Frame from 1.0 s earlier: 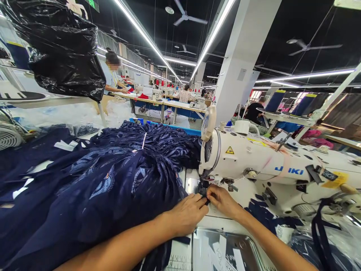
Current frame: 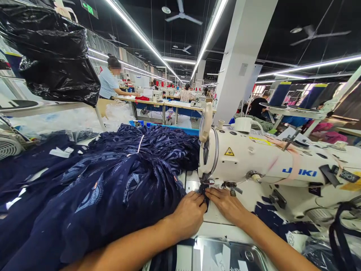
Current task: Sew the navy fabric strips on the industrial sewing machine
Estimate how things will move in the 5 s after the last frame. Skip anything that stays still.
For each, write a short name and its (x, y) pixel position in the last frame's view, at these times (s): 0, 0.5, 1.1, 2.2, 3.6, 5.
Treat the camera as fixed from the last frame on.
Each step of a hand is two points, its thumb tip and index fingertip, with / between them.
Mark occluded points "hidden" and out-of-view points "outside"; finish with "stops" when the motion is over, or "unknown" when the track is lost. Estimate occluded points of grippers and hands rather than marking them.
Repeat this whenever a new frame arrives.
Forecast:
left hand: (202, 214)/(205, 209) (203, 211)/(203, 205) (192, 202)/(198, 204) (194, 206)/(202, 201) (191, 192)/(195, 184) (196, 189)/(198, 185)
right hand: (215, 200)/(203, 194) (216, 197)/(205, 192) (210, 201)/(203, 197) (211, 200)/(204, 199) (213, 189)/(206, 191) (210, 190)/(208, 192)

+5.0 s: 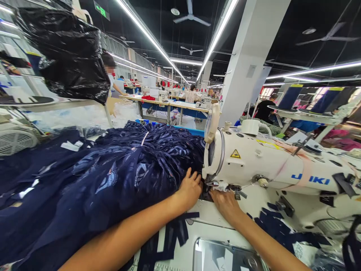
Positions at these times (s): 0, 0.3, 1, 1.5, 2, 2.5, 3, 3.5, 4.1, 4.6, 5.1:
small navy fabric tab: hidden hidden (250, 215) (223, 208) (211, 204) (208, 203) (208, 201) (208, 201) (208, 196) (209, 193) (207, 192)
navy garment strap: hidden hidden (213, 212) (214, 195) (206, 204) (204, 203) (205, 200) (204, 197) (205, 192) (205, 190) (203, 196)
left hand: (199, 190)/(202, 186) (175, 178)/(177, 181) (214, 214)/(201, 223) (203, 207)/(209, 212) (202, 222)/(209, 219) (205, 223)/(206, 219) (201, 222)/(205, 222) (203, 216)/(206, 215) (203, 210)/(208, 206) (204, 205)/(208, 202) (194, 197)/(203, 200)
right hand: (214, 192)/(211, 194) (214, 192)/(210, 193) (258, 217)/(256, 220) (228, 209)/(223, 213) (217, 204)/(216, 210) (213, 200)/(210, 207) (213, 200)/(212, 205) (215, 206)/(207, 203) (218, 201)/(207, 195) (218, 199)/(208, 191) (212, 200)/(208, 200)

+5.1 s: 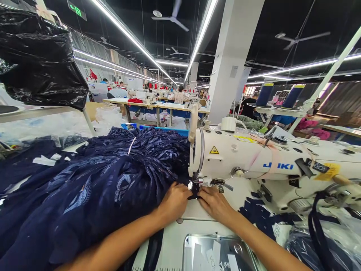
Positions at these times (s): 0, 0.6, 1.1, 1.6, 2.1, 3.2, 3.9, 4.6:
left hand: (183, 198)/(192, 199) (187, 201)/(193, 203) (185, 216)/(194, 202) (185, 203)/(194, 201) (183, 192)/(193, 194) (184, 189)/(190, 184) (187, 189)/(190, 186) (162, 218)/(161, 218)
right hand: (201, 198)/(197, 199) (203, 197)/(197, 200) (203, 200)/(197, 201) (202, 199)/(195, 198) (201, 192)/(197, 190) (200, 191)/(201, 195) (201, 189)/(200, 191) (214, 202)/(209, 203)

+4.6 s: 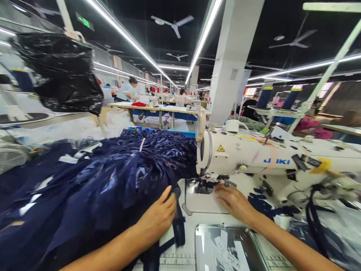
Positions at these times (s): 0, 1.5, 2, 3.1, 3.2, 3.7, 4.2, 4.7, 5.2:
small navy fabric tab: hidden (220, 195) (206, 194) (204, 193) (204, 193) (204, 190) (205, 188) (204, 188) (202, 184)
navy garment strap: (177, 215) (203, 191) (202, 195) (201, 190) (201, 190) (201, 187) (201, 185) (200, 187) (198, 185)
left hand: (175, 208)/(174, 208) (196, 203)/(203, 205) (198, 211)/(205, 210) (200, 211)/(204, 209) (200, 209)/(205, 207) (200, 205)/(205, 201) (203, 201)/(205, 198) (198, 200)/(205, 199) (195, 196)/(203, 193)
right hand: (220, 195)/(215, 196) (222, 197)/(218, 194) (210, 194)/(209, 197) (208, 193)/(206, 198) (209, 196)/(205, 199) (213, 192)/(203, 189) (214, 192)/(204, 186) (211, 190)/(204, 187) (207, 189)/(204, 189)

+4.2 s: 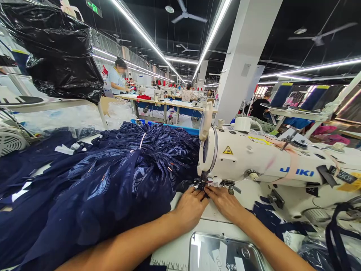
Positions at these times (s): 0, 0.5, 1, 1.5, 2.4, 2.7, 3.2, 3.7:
left hand: (201, 206)/(204, 202) (196, 204)/(205, 204) (193, 199)/(203, 197) (193, 200)/(202, 199) (188, 197)/(201, 197) (184, 193)/(200, 193) (193, 189)/(192, 190) (191, 189)/(196, 183)
right hand: (215, 197)/(204, 189) (212, 194)/(204, 190) (207, 193)/(203, 192) (210, 198)/(202, 198) (208, 199)/(201, 196) (208, 198)/(202, 193) (204, 184)/(202, 184) (209, 190)/(207, 193)

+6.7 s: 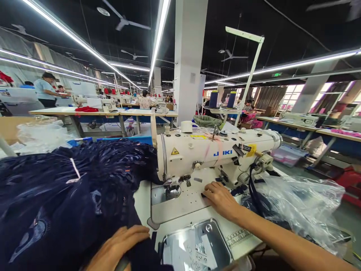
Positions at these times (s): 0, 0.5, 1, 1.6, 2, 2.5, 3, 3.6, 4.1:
tied bundle of navy garments: (65, 199) (47, 221) stops
small navy fabric tab: hidden (182, 204) (179, 203) (177, 199) (179, 201) (174, 203) (173, 203) (172, 201) (172, 198)
navy garment strap: hidden (143, 264) (144, 250) (172, 196) (171, 206) (170, 204) (169, 202) (168, 198) (169, 196)
left hand: (124, 260)/(145, 239) outside/(150, 244) (128, 268)/outside (174, 209)/(174, 213) (167, 227)/(176, 218) (169, 227)/(171, 224) (167, 225)/(172, 220) (169, 218)/(173, 213) (170, 213)/(173, 206)
right hand: (206, 197)/(205, 200) (183, 205)/(178, 202) (184, 206)/(180, 212) (178, 202)/(178, 206) (183, 198)/(182, 203) (174, 200)/(176, 205) (176, 202)/(174, 207) (181, 199)/(171, 200) (182, 197)/(172, 196)

